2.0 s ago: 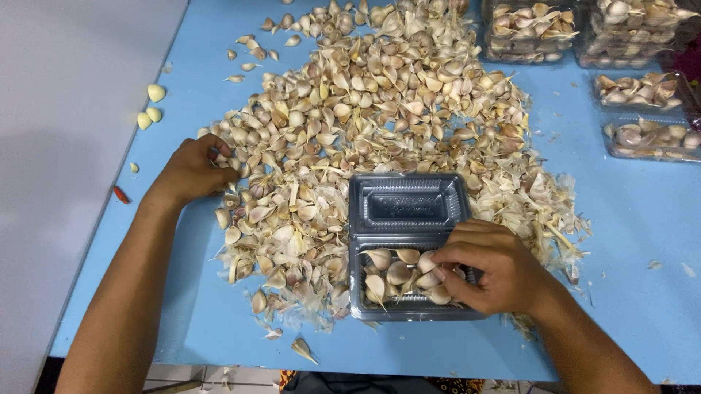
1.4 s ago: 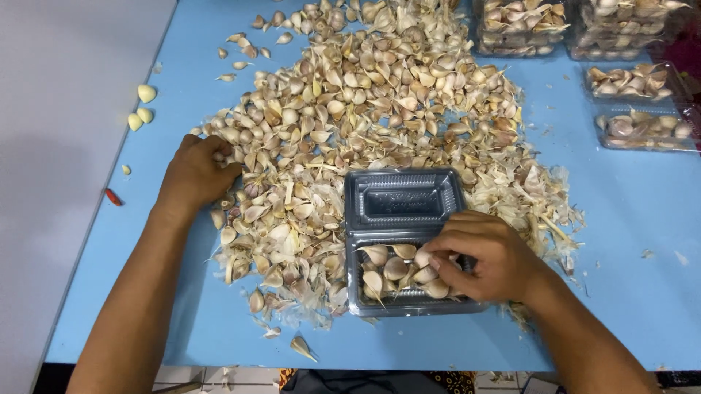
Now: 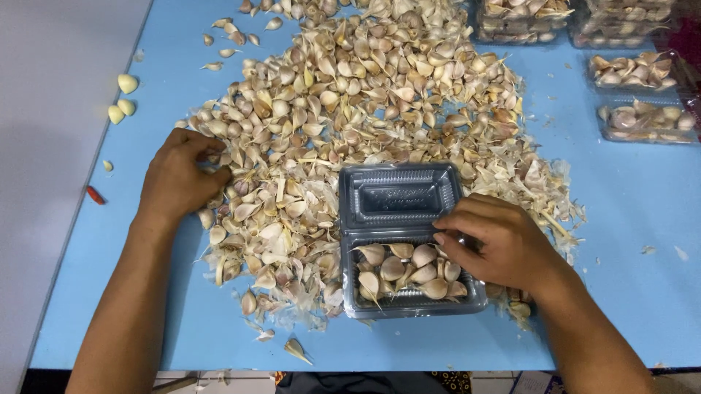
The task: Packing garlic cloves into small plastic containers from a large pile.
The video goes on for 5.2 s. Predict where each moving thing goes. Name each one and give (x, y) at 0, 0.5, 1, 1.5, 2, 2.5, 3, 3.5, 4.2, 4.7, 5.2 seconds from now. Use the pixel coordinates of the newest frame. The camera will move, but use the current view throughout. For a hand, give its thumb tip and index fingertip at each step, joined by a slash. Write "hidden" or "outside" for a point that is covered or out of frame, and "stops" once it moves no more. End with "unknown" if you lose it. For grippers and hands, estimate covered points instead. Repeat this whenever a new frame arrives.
few pale garlic cloves: hidden hidden hidden hidden (236, 163) (235, 158) (226, 148) (400, 274) (351, 236) (280, 184) (393, 277)
left hand: (226, 173)/(221, 150) (222, 168)/(212, 148) (236, 176)/(238, 152) (235, 172)/(235, 149) (237, 174)/(245, 154) (239, 164)/(244, 153) (242, 156)/(243, 139) (400, 286)/(416, 279) (362, 250)/(376, 229) (291, 185)/(297, 160) (390, 288)/(396, 282)
right hand: (445, 233)/(439, 232) (448, 234)/(442, 230) (442, 233)/(436, 230) (443, 235)/(437, 232) (442, 237)/(437, 233) (442, 236)/(435, 233) (446, 239)/(440, 236) (449, 239)/(446, 240) (433, 300)/(405, 293) (425, 303)/(401, 299) (412, 299)/(403, 291)

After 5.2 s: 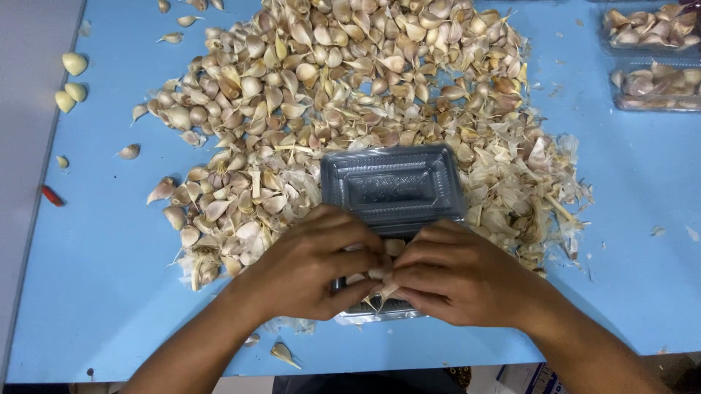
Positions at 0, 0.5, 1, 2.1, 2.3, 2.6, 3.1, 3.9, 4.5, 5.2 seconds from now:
left hand: (375, 282)/(381, 276) (375, 291)/(379, 288) (350, 293)/(367, 283) (366, 300)/(389, 293) (368, 299)/(389, 296) (368, 299)/(389, 292) (374, 322)/(385, 303) (359, 294)/(373, 279) (369, 286)/(384, 279) (323, 201)/(317, 190)
right hand: (399, 292)/(388, 285) (398, 297)/(395, 293) (404, 288)/(405, 277) (491, 172)/(503, 157) (494, 169)/(500, 149) (472, 184)/(479, 169) (412, 280)/(393, 257) (449, 252)/(441, 249) (429, 271)/(427, 263) (452, 198)/(461, 168)

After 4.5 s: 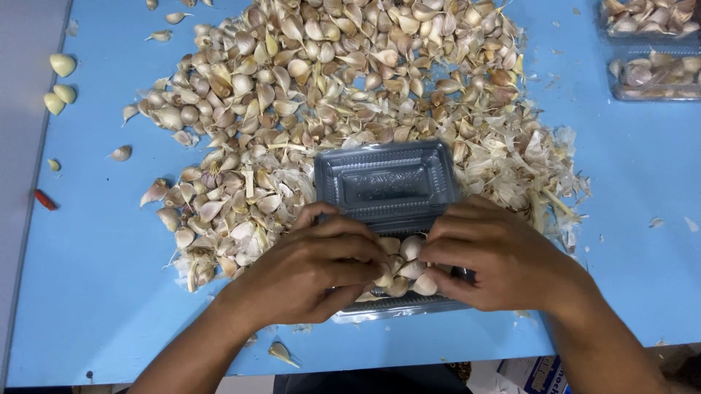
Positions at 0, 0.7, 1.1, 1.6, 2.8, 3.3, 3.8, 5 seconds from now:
left hand: (365, 287)/(381, 280) (317, 201)/(312, 190) (318, 203)/(312, 182) (313, 202)/(310, 177) (323, 216)/(313, 164) (328, 226)/(318, 178) (334, 225)/(319, 173) (330, 228)/(321, 233)
right hand: (426, 270)/(423, 263) (449, 196)/(458, 166) (447, 201)/(453, 171) (455, 197)/(459, 155) (460, 195)/(475, 164) (466, 204)/(485, 178) (454, 208)/(469, 195) (460, 209)/(463, 212)

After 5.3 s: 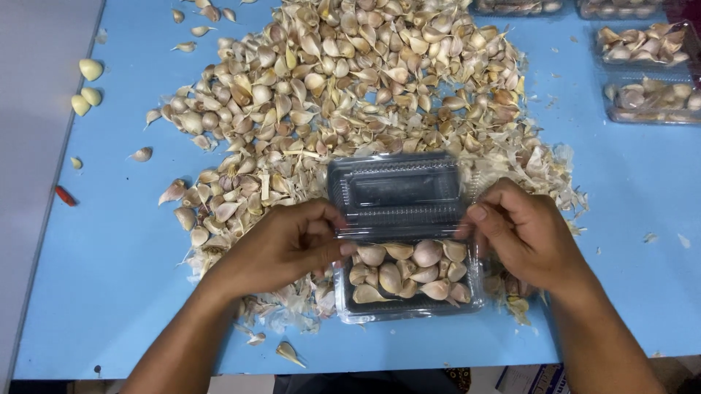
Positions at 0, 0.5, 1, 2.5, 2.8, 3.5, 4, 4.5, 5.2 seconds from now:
clear plastic clamshell container of garlic: (406, 239) (411, 228) (448, 185) outside outside outside (673, 75) (656, 67) (656, 67)
left hand: (347, 254)/(345, 239) (337, 260)/(358, 216) (346, 236)/(359, 180) (669, 90)/(641, 69) (663, 75)/(658, 76) (640, 96)/(619, 51) (409, 162)/(411, 107) (281, 150)/(275, 134) (267, 160)/(274, 145)
right hand: (472, 216)/(476, 222) (490, 195)/(488, 207) (532, 167)/(524, 179) outside outside outside outside (503, 108)/(511, 75) (354, 127)/(349, 123)

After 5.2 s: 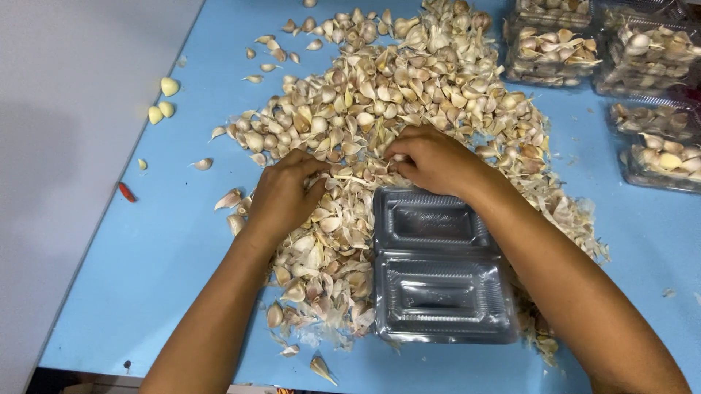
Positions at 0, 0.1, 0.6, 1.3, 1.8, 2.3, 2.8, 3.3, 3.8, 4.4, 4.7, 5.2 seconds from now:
plump unpeeled garlic clove: (399, 160) (407, 156) (472, 223) hidden hidden hidden hidden (496, 304) stops
left hand: (319, 187)/(327, 175) (320, 188)/(328, 175) (321, 187)/(329, 176) (321, 189)/(326, 173) (320, 188)/(325, 173) (323, 189)/(326, 173) (349, 173)/(344, 158) (398, 127)/(402, 105) (404, 137)/(407, 111) (410, 137)/(412, 111) (414, 137)/(416, 115) (428, 130)/(431, 108)
right hand: (400, 168)/(395, 164) (408, 164)/(401, 161) (460, 235)/(458, 217) (441, 363)/(438, 326) (441, 347)/(432, 327) (437, 351)/(431, 329) (464, 321)/(457, 284) (466, 170)/(468, 144) (440, 131)/(438, 105) (434, 145)/(428, 115) (428, 139)/(431, 107) (443, 126)/(441, 104)

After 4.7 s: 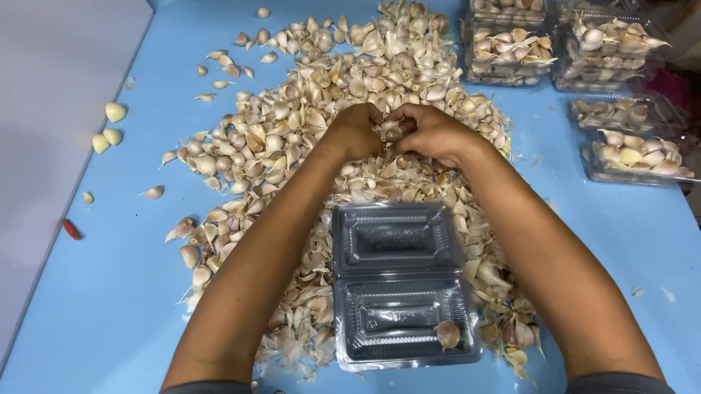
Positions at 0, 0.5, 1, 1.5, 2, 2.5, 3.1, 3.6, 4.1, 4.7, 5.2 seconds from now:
handful of garlic cloves: (391, 130) (393, 131) (394, 223) (403, 329) (395, 331) (399, 332) (395, 333) (378, 324) (365, 320) (399, 327) (388, 328)
left hand: (377, 152)/(378, 129) (388, 146)/(389, 122) (375, 243)/(388, 208) (377, 336)/(409, 315) (365, 354)/(375, 335) (363, 362)/(390, 337) (301, 284)/(292, 277) (338, 299)/(333, 293) stops
right hand: (388, 154)/(391, 120) (401, 141)/(399, 118) (408, 239)/(400, 200) (428, 335)/(413, 308) (432, 341)/(420, 323) (431, 335)/(419, 325) (432, 333)/(422, 321) (392, 375)/(379, 366) (380, 367)/(369, 365) (508, 263)/(494, 250) (415, 334)/(415, 322)

